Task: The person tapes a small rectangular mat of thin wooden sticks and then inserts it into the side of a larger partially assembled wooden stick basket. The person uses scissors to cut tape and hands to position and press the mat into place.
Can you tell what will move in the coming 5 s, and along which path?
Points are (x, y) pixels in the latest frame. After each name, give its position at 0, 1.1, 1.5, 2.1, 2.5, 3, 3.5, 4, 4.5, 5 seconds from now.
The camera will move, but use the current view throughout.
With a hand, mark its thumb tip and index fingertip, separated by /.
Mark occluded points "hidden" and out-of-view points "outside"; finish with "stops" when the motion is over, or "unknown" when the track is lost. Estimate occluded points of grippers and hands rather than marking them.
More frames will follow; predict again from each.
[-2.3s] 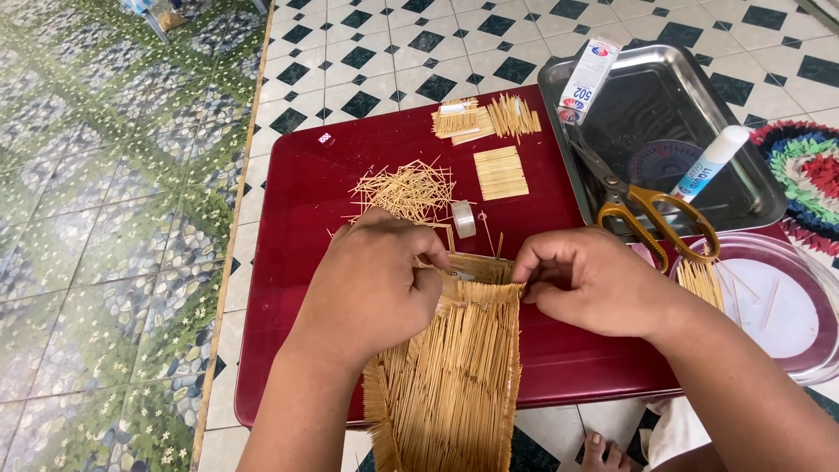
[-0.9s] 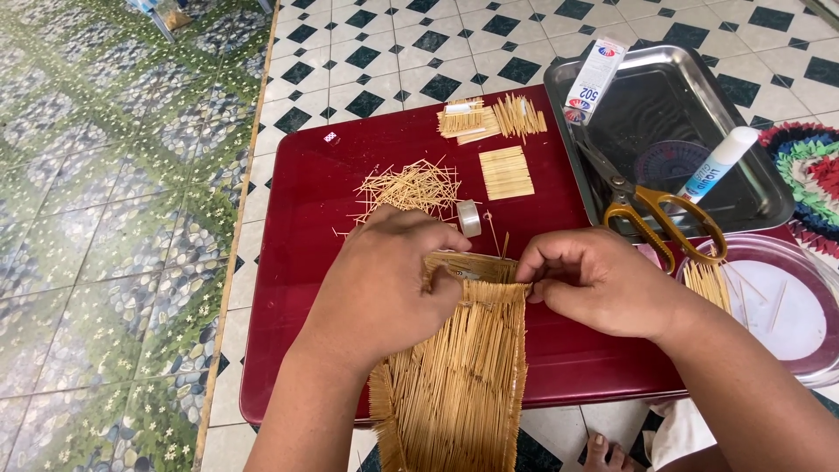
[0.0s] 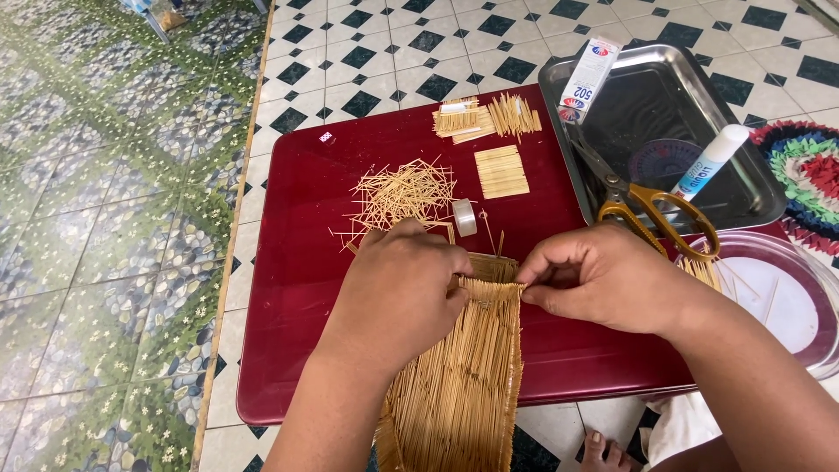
wooden stick basket: (448, 371) (449, 371) (450, 370) (444, 376) stops
left hand: (466, 295)/(468, 280) (462, 302)/(459, 289) (462, 298)/(452, 297) (459, 298)/(445, 285) (461, 305)/(442, 287) (451, 304)/(439, 292) (449, 302)/(434, 293) (467, 303)/(457, 295) (459, 300)/(450, 296) (406, 323)/(419, 297)

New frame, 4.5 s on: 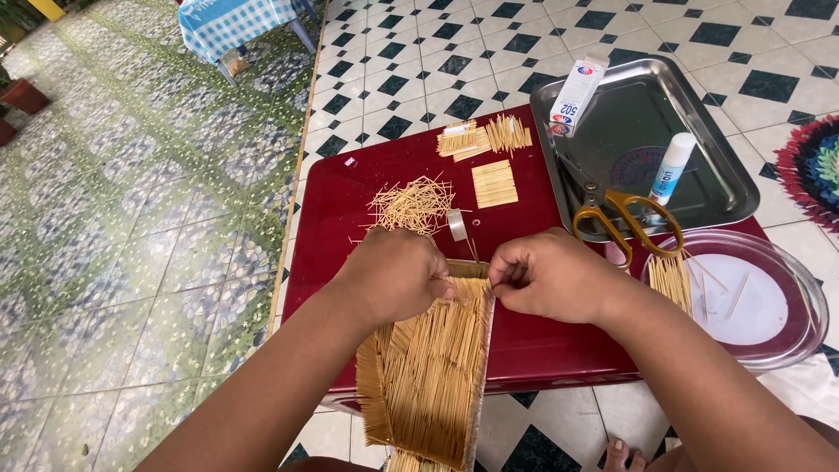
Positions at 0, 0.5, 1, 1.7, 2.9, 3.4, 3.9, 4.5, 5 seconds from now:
wooden stick basket: (425, 364) (424, 357) (424, 354) (387, 316) (389, 297) (386, 293) (381, 285) stops
roll of clear tape: (456, 224) (456, 224) (456, 224) (456, 224) (490, 226) (494, 240) stops
left hand: (444, 292)/(439, 290) (368, 296)/(381, 278) (361, 413)/(380, 413) (257, 357)/(304, 355) (313, 368)/(274, 301) (298, 366)/(292, 334) (447, 341)/(439, 313) (446, 333)/(441, 336) (446, 337)/(439, 342)
right hand: (504, 293)/(493, 290) (505, 286)/(496, 282) (505, 285)/(489, 282) (507, 291)/(486, 288) (513, 341)/(544, 363) (495, 333)/(486, 339) (477, 334)/(442, 303) (475, 337)/(455, 319) (466, 330)/(462, 311)

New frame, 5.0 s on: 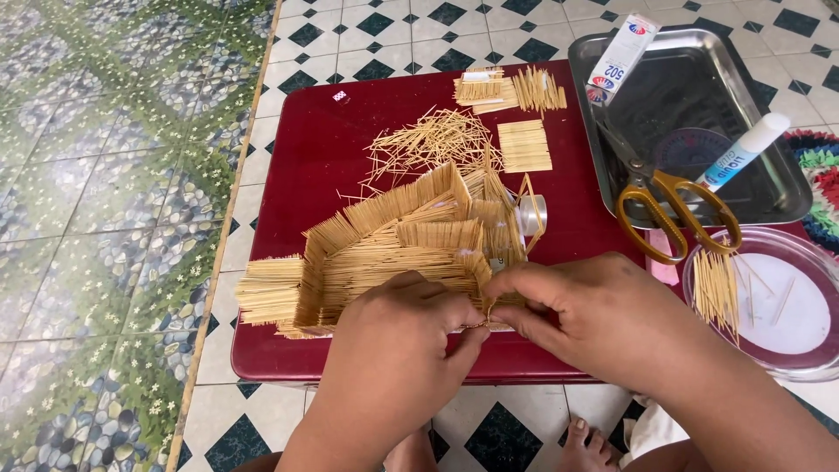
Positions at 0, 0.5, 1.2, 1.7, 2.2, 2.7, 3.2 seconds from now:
left hand: (478, 329)/(469, 335) (480, 323)/(474, 316) (489, 331)/(460, 330) (490, 321)/(457, 335) (481, 323)/(466, 326) stops
right hand: (499, 320)/(495, 298) (505, 322)/(483, 290) (504, 355)/(526, 375) (500, 371)/(528, 389) (509, 360)/(539, 379) (506, 366)/(484, 365) (503, 375)/(503, 375)

